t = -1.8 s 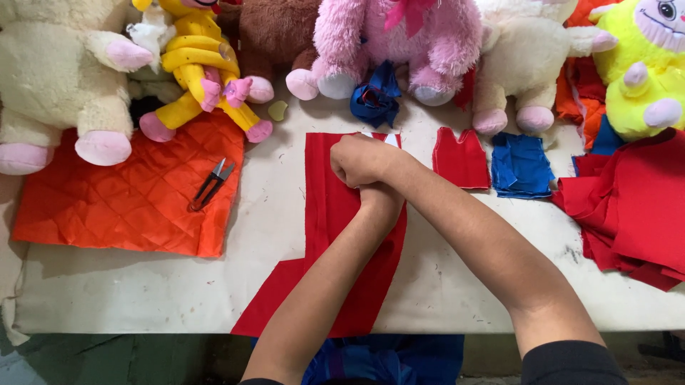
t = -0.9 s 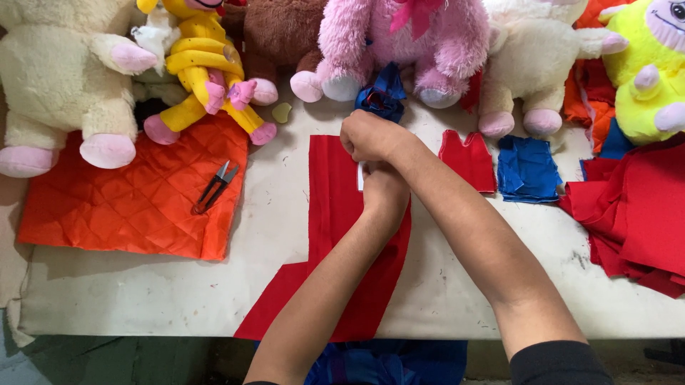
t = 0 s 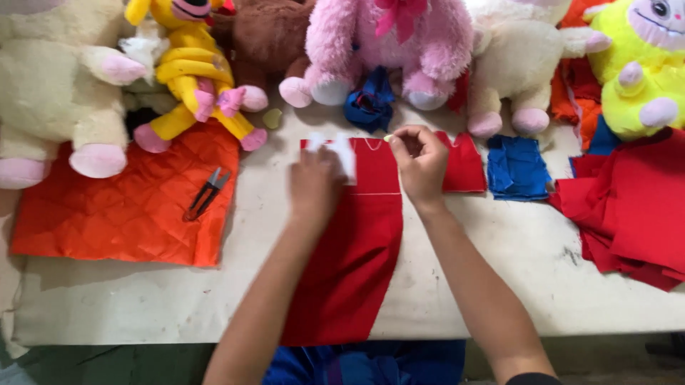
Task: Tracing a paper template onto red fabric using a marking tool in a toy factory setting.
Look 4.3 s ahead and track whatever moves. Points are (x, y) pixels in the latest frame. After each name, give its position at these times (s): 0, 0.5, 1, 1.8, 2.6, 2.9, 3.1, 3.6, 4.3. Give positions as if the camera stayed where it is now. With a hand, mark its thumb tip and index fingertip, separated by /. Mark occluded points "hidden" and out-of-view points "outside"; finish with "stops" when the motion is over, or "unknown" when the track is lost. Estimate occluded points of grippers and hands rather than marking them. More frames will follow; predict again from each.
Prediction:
small yellow chalk piece: (387, 138) (381, 154) (380, 154) (365, 160) (356, 164) stops
left hand: (342, 181)/(331, 159) (338, 187)/(335, 166) (340, 176)/(334, 155) (307, 181)/(313, 163) (308, 182)/(313, 162) (296, 175)/(310, 165) (299, 178)/(311, 165) (304, 178)/(311, 164) (305, 177)/(312, 164)
right hand: (393, 139)/(395, 136) (383, 153)/(385, 151) (381, 153)/(382, 151) (369, 159)/(367, 161) (358, 162)/(357, 166) stops

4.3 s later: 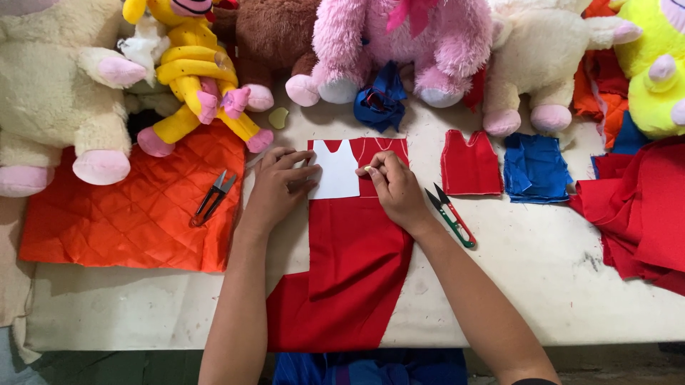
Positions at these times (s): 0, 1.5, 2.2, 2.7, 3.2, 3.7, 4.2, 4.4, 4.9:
small yellow chalk piece: (367, 168) (369, 169) (368, 169) (346, 185) (350, 190) (354, 194) (357, 199) (367, 186) (356, 196)
left hand: (313, 181)/(320, 167) (329, 186)/(348, 185) (335, 187)/(352, 188) (337, 194)/(349, 185) stops
right hand: (373, 168)/(370, 170) (372, 169)/(369, 171) (370, 168)/(368, 168) (350, 188)/(347, 185) (317, 199)/(323, 208) (328, 200)/(333, 208) (359, 199)/(361, 202) (371, 186)/(383, 188) (358, 197)/(363, 199)

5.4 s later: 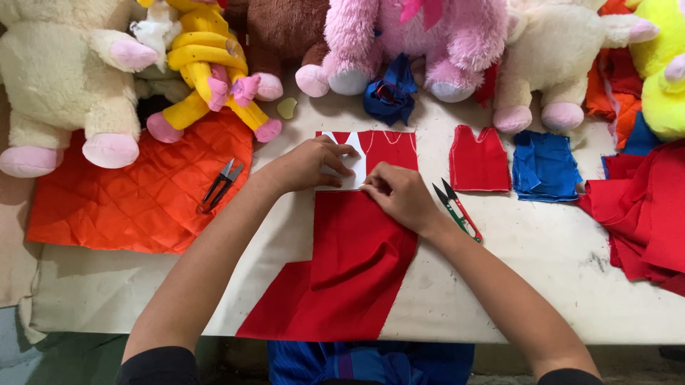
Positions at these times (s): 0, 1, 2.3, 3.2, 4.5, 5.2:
left hand: (341, 185)/(353, 174) (342, 185)/(354, 174) (354, 179)/(362, 173) stops
right hand: (365, 188)/(371, 186) (366, 191)/(370, 192) (370, 149)/(366, 145) (367, 122)/(363, 117) (335, 125)/(330, 123) (336, 124)/(329, 124)

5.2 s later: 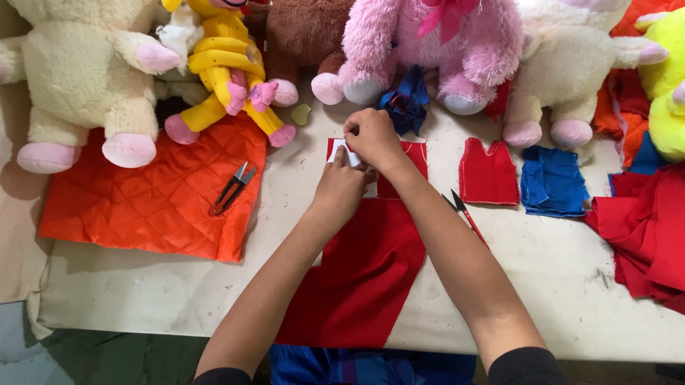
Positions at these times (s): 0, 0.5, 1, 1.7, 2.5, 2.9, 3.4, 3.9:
right hand: (349, 132)/(343, 132) (352, 133)/(346, 133) (352, 139)/(345, 142) (366, 134)/(360, 133) (327, 151)/(324, 152) (327, 153)/(324, 152) (332, 139)/(332, 139) (377, 126)/(376, 121)

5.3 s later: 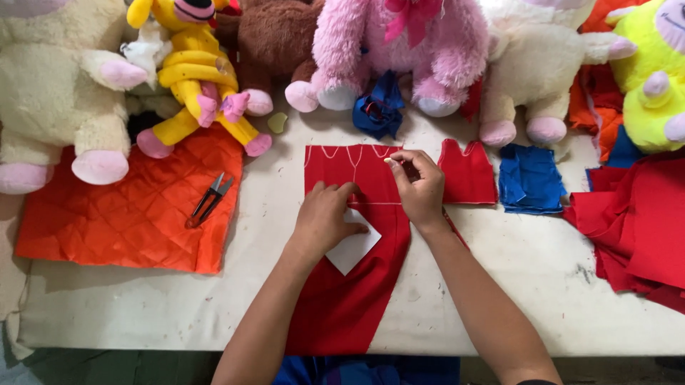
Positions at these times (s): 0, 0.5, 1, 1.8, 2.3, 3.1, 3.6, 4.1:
white paper template: (351, 243) (340, 240) (346, 180) (357, 184) (362, 170) (343, 170) (344, 170) (349, 166)
small yellow chalk piece: (387, 160) (379, 165) (369, 172) (363, 179) hidden hidden hidden (366, 158)
larger yellow chalk piece: (277, 122) (277, 122) (277, 122) (277, 122) (277, 122) (303, 135) (323, 145) (341, 158)
left hand: (363, 235)/(358, 195) (347, 242)/(340, 212) (343, 165)/(342, 162) (360, 180)/(351, 163) (301, 148)/(296, 131) (291, 137)/(290, 134) (331, 153)/(322, 141) (332, 154)/(328, 130)
right hand: (389, 160)/(390, 157) (383, 165)/(383, 161) (375, 171)/(374, 169) (365, 182)/(368, 166) (376, 162)/(387, 147) (356, 162)/(366, 147) (357, 163)/(366, 146) (363, 158)/(373, 144)

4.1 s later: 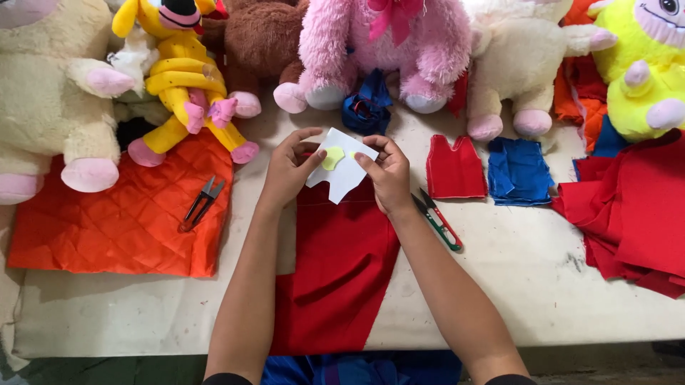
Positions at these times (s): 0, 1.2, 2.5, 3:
white paper template: (340, 165) (326, 154) (295, 142) (277, 128)
small yellow chalk piece: (358, 156) (324, 153) (303, 143) (284, 123)
larger yellow chalk piece: (333, 157) (315, 143) (285, 137) (266, 118)
left hand: (323, 153)/(319, 130) (304, 142)/(306, 136) (312, 166)/(308, 161) (304, 155)/(297, 140)
right hand: (354, 156)/(364, 142) (329, 171)/(330, 152) (330, 169)/(336, 142) (346, 156)/(349, 139)

